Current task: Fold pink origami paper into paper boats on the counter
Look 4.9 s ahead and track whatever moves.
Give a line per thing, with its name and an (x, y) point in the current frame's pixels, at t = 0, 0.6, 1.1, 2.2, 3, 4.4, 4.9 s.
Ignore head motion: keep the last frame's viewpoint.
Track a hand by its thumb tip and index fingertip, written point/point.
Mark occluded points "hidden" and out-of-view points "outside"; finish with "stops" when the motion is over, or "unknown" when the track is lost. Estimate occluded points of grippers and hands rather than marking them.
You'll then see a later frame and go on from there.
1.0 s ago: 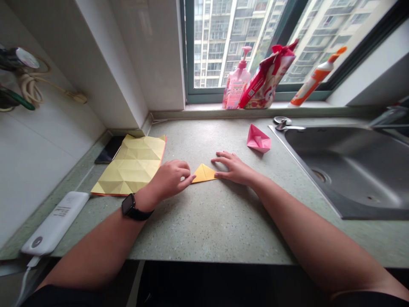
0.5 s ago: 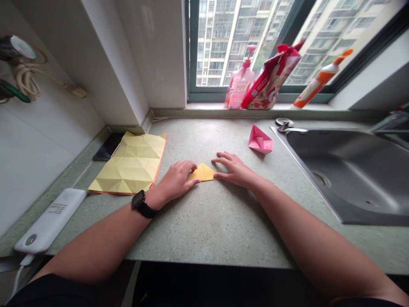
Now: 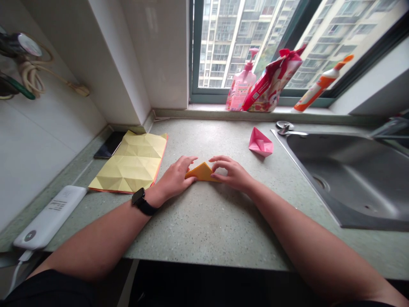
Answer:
left hand: (194, 178)/(199, 161) (201, 177)/(202, 162) (199, 169)/(197, 174) (196, 169)/(195, 171) (196, 170)/(196, 170) (198, 170)/(201, 159) (206, 181)/(207, 160)
right hand: (211, 175)/(212, 175) (212, 172)/(213, 175) (212, 172)/(211, 165) (211, 173)/(210, 174) (207, 178)/(207, 177) (208, 176)/(202, 173) (206, 177)/(204, 176)

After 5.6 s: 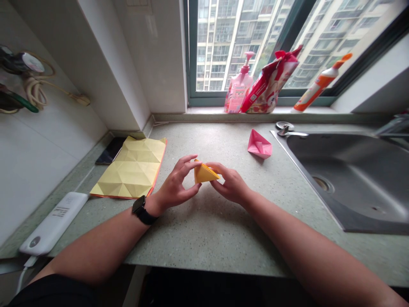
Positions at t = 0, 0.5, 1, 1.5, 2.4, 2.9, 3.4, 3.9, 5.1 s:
yellow origami paper boat: (204, 173) (203, 169) (202, 174) (203, 181) (204, 181) (203, 180) (203, 179) (203, 182) (206, 172)
left hand: (199, 184)/(204, 164) (193, 174)/(201, 162) (199, 177)/(199, 173) (198, 181)/(202, 174) (204, 192)/(202, 170) (199, 184)/(200, 170) (198, 185)/(200, 173) (198, 176)/(196, 180) (191, 169)/(191, 169)
right hand: (210, 180)/(203, 167) (215, 170)/(207, 164) (210, 174)/(211, 172) (208, 178)/(204, 175) (206, 187)/(203, 173) (206, 187)/(204, 172) (208, 182)/(204, 173) (208, 176)/(208, 178) (220, 164)/(219, 165)

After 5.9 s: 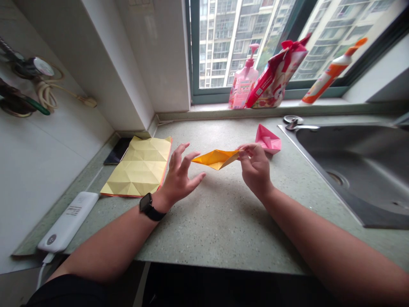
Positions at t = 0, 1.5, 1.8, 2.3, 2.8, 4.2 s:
yellow origami paper boat: (217, 159) (207, 176) (209, 182) (211, 185) (211, 185) (210, 181)
left hand: (203, 174)/(199, 156) (204, 171)/(207, 172) (208, 178)/(208, 178) (210, 185)/(213, 173) (210, 186)/(210, 166) (199, 169)/(200, 165)
right hand: (239, 151)/(240, 152) (220, 163)/(219, 156) (213, 177)/(211, 170) (213, 178)/(212, 171) (213, 183)/(211, 168) (212, 175)/(212, 164)

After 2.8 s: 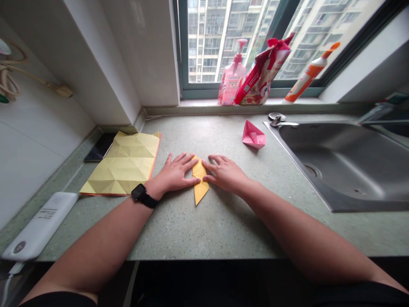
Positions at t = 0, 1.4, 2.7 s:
yellow origami paper boat: (200, 181) (199, 176) (200, 170)
left hand: (199, 181)/(200, 162) (188, 164)/(189, 160) (191, 171)/(196, 170)
right hand: (202, 179)/(201, 163) (201, 170)/(201, 159) (206, 170)/(202, 169)

